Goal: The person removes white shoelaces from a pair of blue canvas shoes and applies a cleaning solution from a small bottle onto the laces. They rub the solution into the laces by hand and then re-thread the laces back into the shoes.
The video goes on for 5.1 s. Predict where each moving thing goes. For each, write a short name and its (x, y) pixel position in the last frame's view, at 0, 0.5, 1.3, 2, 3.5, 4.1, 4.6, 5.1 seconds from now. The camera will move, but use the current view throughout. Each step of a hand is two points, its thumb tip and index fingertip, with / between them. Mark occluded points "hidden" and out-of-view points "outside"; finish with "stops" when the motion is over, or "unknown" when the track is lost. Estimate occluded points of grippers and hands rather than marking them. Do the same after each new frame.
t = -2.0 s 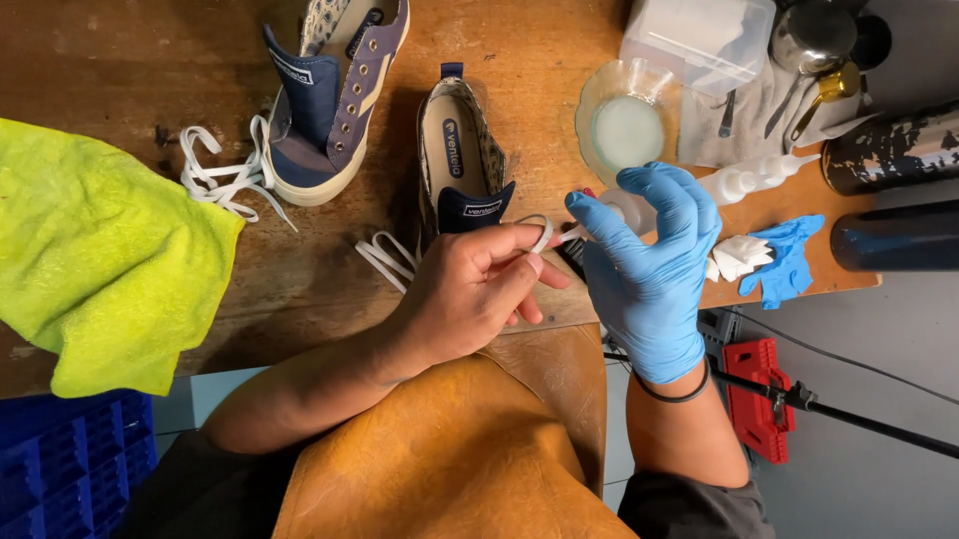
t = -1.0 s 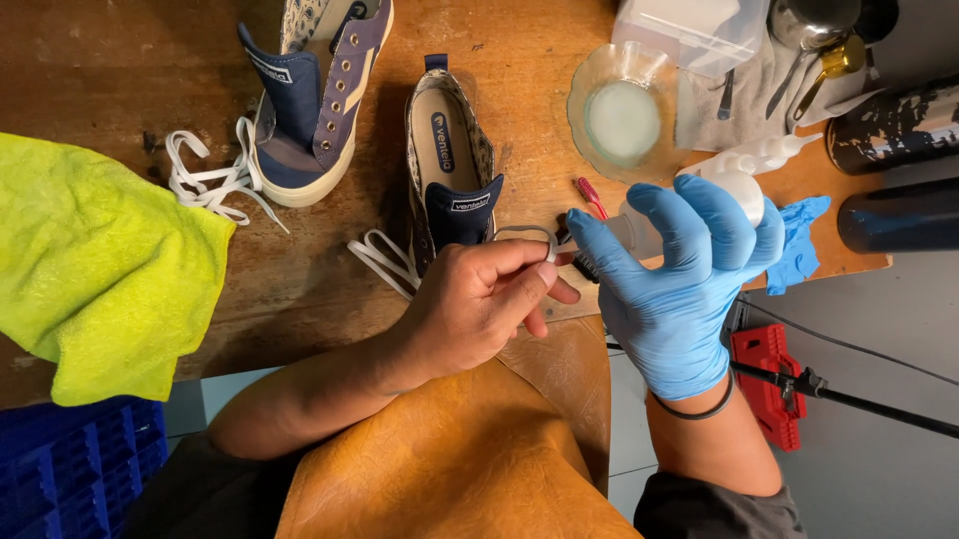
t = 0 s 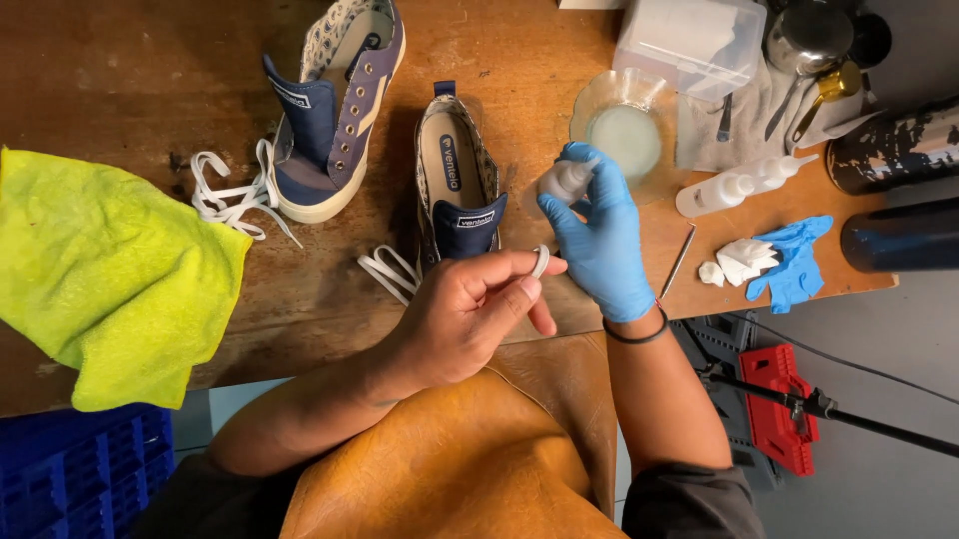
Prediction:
small translucent squeeze bottle: (562, 184) (540, 183) stops
white flat shoelace: (541, 260) (514, 252) (553, 249) (530, 270) (619, 304) (602, 298) (544, 302) (487, 237)
left hand: (533, 284)/(564, 271) (490, 290)/(528, 254) (445, 270)/(474, 274) (486, 242)/(476, 200) (451, 272)/(461, 291) (396, 246)/(413, 272) (442, 293)/(479, 298) (474, 261)/(506, 244)
right hand: (542, 196)/(570, 148) (533, 206)/(577, 138) (641, 226)/(650, 206) (603, 281)/(592, 269) (802, 323)/(771, 359) (790, 328)/(770, 369) (654, 313)/(638, 306) (568, 217)/(583, 178)

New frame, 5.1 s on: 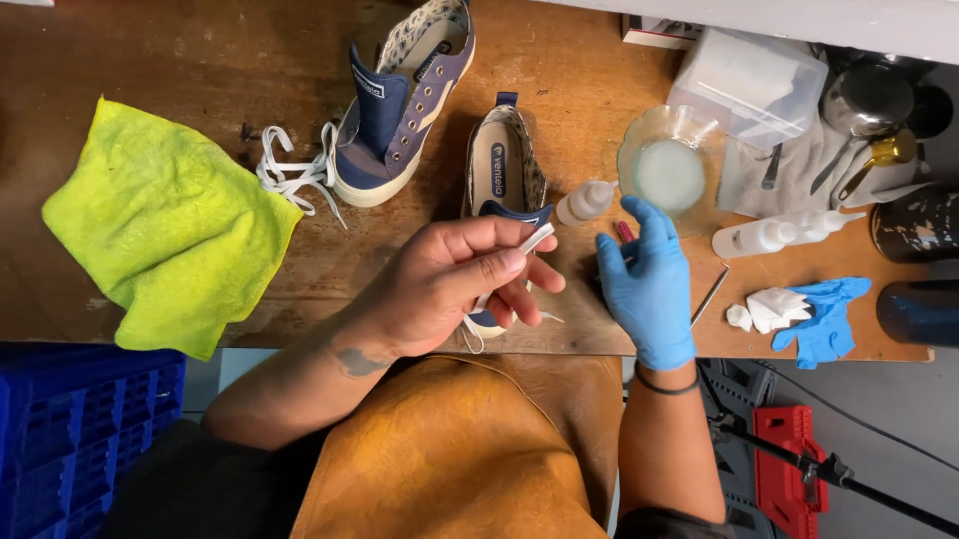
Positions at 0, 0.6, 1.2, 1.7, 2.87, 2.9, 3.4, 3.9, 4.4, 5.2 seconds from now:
small translucent squeeze bottle: (586, 202) (597, 207) (661, 244) (697, 256) (692, 246) (682, 244) (592, 200) (584, 198) stops
white flat shoelace: (535, 240) (547, 232) (568, 259) (573, 268) (583, 265) (584, 264) (569, 262) (579, 261) (621, 274) (570, 262)
left hand: (520, 260)/(552, 249) (534, 250)/(567, 231) (560, 275)/(583, 276) (564, 281)/(585, 289) (574, 274)/(594, 283) (576, 275)/(597, 281) (559, 277)/(595, 256) (564, 267)/(609, 259) (569, 296)/(608, 298) (567, 282)/(585, 290)
right hand: (607, 238)/(627, 202) (579, 220)/(597, 182) (617, 222)/(598, 221) (617, 240)/(595, 240) (623, 227)/(611, 232) (624, 222)/(615, 226) (578, 206)/(601, 181) (605, 258)/(626, 198) (675, 237)/(656, 227) (620, 228)/(626, 200)

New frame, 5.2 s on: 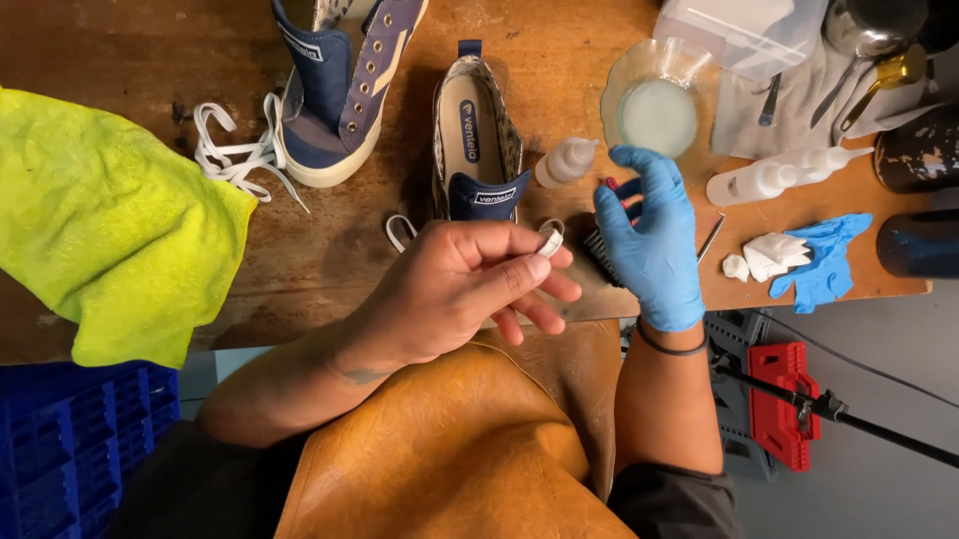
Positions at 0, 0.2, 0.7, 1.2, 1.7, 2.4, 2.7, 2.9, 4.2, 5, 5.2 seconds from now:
small translucent squeeze bottle: (565, 163) (565, 163) (620, 184) (661, 192) (694, 197) (693, 195) (691, 191) (689, 189) (561, 155) stops
white flat shoelace: (550, 243) (546, 234) (548, 227) (558, 241) (561, 250) (559, 249) (559, 244) (561, 242) (554, 245) (609, 263) (604, 265)
left hand: (548, 267)/(569, 271) (545, 254)/(569, 252) (544, 245)/(567, 242) (558, 257)/(570, 272) (555, 263)/(563, 286) (556, 260)/(567, 283) (554, 258)/(565, 280) (556, 255)/(568, 275) (544, 263)/(580, 258) (509, 291)/(532, 303) (502, 290)/(529, 303)
right hand: (606, 190)/(611, 156) (552, 184)/(587, 131) (591, 205)/(582, 179) (577, 201)/(565, 193) (612, 201)/(575, 201) (602, 211)/(573, 203) (600, 205)/(574, 204) (601, 205)/(573, 202) (625, 200)/(619, 159) (691, 230)/(677, 218) (685, 230)/(668, 222)

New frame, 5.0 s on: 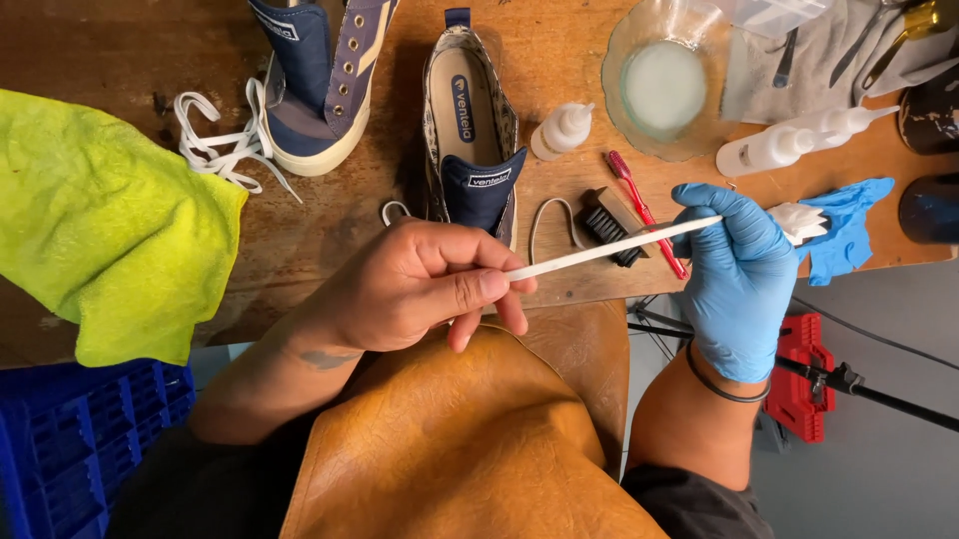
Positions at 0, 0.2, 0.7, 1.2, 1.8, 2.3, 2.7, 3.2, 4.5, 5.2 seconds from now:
white flat shoelace: (611, 247) (605, 249) (584, 254) (552, 270) (570, 259) (564, 270) (588, 253) (604, 249) (590, 248) (482, 277)
left hand: (504, 284)/(529, 294) (496, 283)/(526, 295) (500, 299)/(557, 272) (523, 291)/(571, 265) (553, 278)/(560, 292) (538, 289)/(566, 287) (533, 304)/(571, 307) (528, 299)/(565, 299) (324, 314)/(362, 321) (392, 327)/(434, 312)
right hand: (698, 207)/(683, 194) (693, 207)/(674, 199) (646, 213)/(626, 205) (585, 276)/(570, 225) (567, 245)/(566, 222) (563, 246)/(562, 215) (612, 207)/(615, 183) (659, 200)/(665, 180) (814, 188)/(812, 163) (620, 254)/(587, 226)

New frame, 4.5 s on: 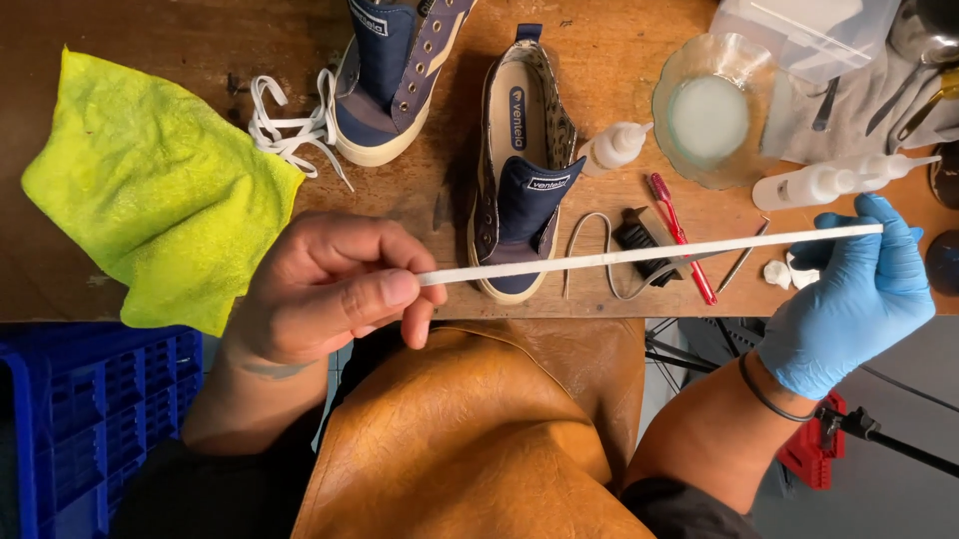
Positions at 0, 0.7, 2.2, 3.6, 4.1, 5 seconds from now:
small translucent squeeze bottle: (611, 147) (611, 147) (611, 147) (668, 219) (719, 234) (731, 232)
white flat shoelace: (647, 253) (541, 271) (591, 274) (598, 236) (613, 255) (609, 261)
left hand: (407, 283)/(436, 296) (466, 304)/(506, 294) (571, 293)/(590, 287) (582, 252)/(612, 240) (600, 268)/(619, 272) (599, 268)/(618, 281)
right hand: (859, 220)/(858, 196) (667, 265)/(640, 234) (612, 255)/(609, 242) (640, 227)/(646, 194) (698, 218)/(668, 212) (701, 209)/(663, 207)

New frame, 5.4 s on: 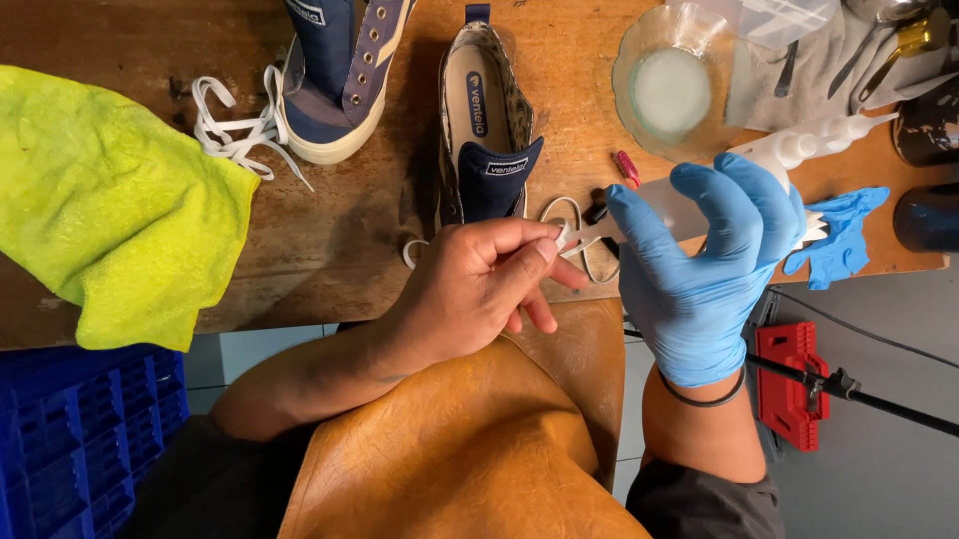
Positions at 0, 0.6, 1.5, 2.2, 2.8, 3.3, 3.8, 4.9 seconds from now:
small translucent squeeze bottle: (682, 199) (660, 195) (572, 138) stops
white flat shoelace: (563, 238) (563, 235) (551, 233) (655, 238) (602, 234) (521, 228) (439, 310) (271, 221)
left hand: (553, 246)/(576, 255) (554, 245)/(577, 255) (539, 250)/(579, 228) (542, 287)/(570, 294) (339, 271)/(359, 275) (152, 245)/(175, 245) unknown
right hand: (656, 183)/(612, 186) (647, 193)/(621, 177) (617, 175)/(645, 106) (749, 187)/(737, 172) (849, 195)/(834, 177) (838, 201)/(814, 207) (782, 288)/(764, 263) (691, 302)/(638, 254)

